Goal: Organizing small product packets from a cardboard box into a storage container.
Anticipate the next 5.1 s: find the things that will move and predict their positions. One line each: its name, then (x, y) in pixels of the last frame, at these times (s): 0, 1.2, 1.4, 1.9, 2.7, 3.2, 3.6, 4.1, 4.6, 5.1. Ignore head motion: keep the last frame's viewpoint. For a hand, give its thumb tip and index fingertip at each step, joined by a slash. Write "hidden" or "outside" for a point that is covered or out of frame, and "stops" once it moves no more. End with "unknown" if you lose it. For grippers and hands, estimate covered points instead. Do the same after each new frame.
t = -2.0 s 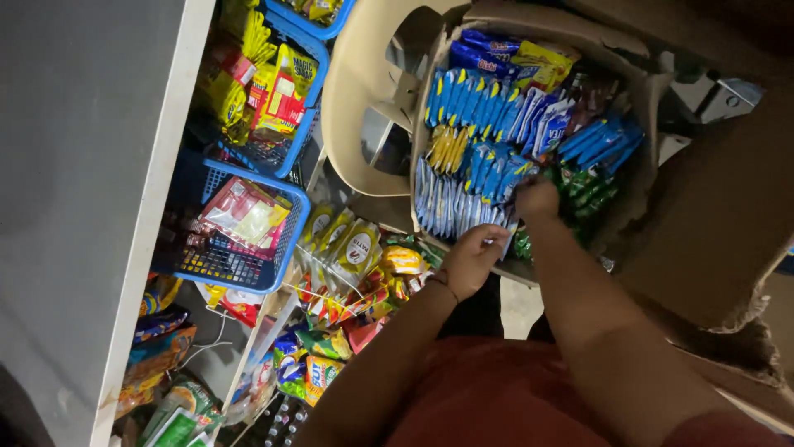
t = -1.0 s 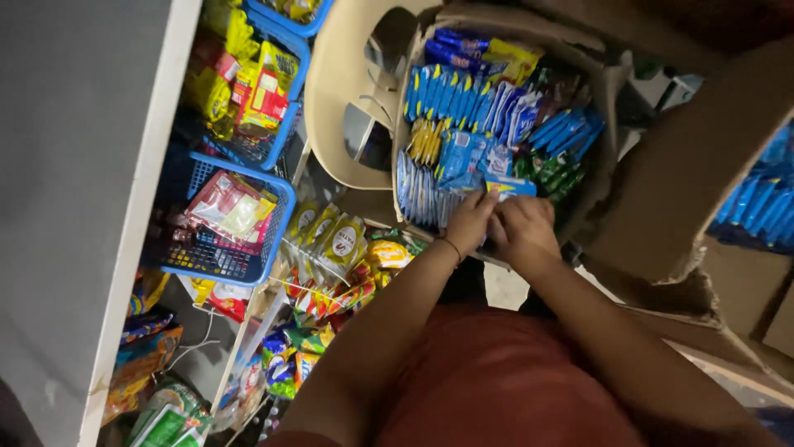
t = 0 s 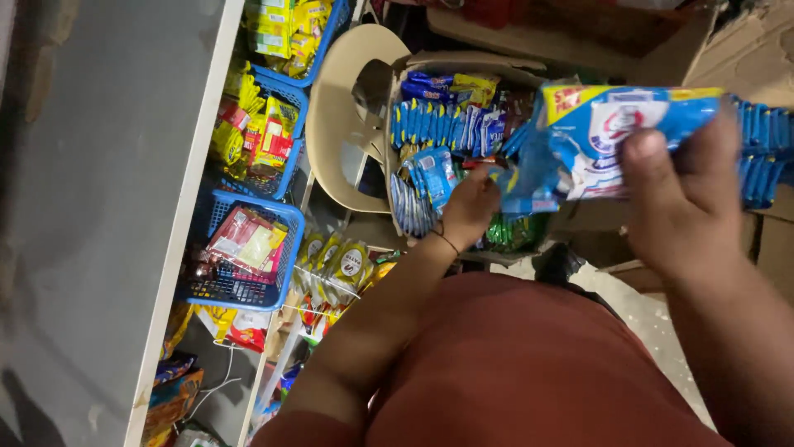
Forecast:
bunch of blue Bear Brand milk sachets: (608, 143) (650, 154) (669, 168) outside outside outside outside hidden hidden hidden
bunch of blue Bear Brand milk sachets: (434, 174) (434, 174) (434, 174) (434, 174) (434, 174) (434, 174) (434, 174) (441, 190) (452, 185) (442, 172)
left hand: (505, 185)/(508, 175) (551, 203)/(541, 162) (545, 163)/(547, 135) outside outside outside outside (455, 164)/(443, 157) (452, 199)/(424, 189) (423, 152)/(413, 141)
right hand: (636, 143)/(643, 117) (654, 173)/(648, 131) (697, 183)/(672, 150) outside outside outside outside (535, 132)/(525, 136) (452, 198)/(461, 202) (437, 189)/(421, 131)

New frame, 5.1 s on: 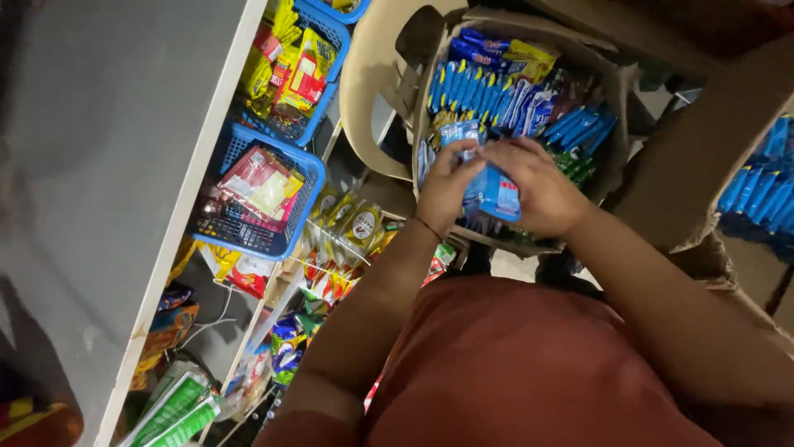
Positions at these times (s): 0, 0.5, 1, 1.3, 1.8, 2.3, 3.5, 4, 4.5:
bunch of blue Bear Brand milk sachets: (486, 181) (536, 134) (545, 163) (564, 155) (673, 168) outside hidden hidden hidden
bunch of dark blue Nestea packets: (532, 108) (532, 108) (532, 108) (532, 108) (532, 108) (532, 108) (532, 108) (532, 108) (558, 105)
left hand: (477, 163)/(466, 144) (496, 171)/(471, 124) (499, 158)/(515, 141) (541, 163)/(537, 133) (658, 150)/(641, 105) outside outside (608, 168)/(615, 159) (539, 180)/(543, 175)
right hand: (489, 215)/(489, 148) (561, 108)/(530, 118) (551, 159)/(566, 136) (574, 148)/(566, 141) (793, 168)/(753, 153) outside outside (707, 40)/(703, 37) (581, 113)/(580, 80)

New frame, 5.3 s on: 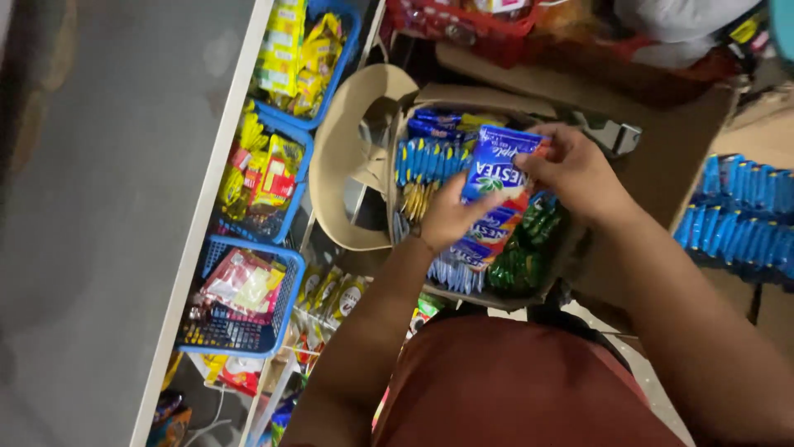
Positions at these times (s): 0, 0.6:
bunch of dark blue Nestea packets: (499, 186) (618, 200)
left hand: (499, 200)/(497, 180) (620, 177)/(654, 174)
right hand: (520, 160)/(526, 131) (690, 198)/(708, 168)

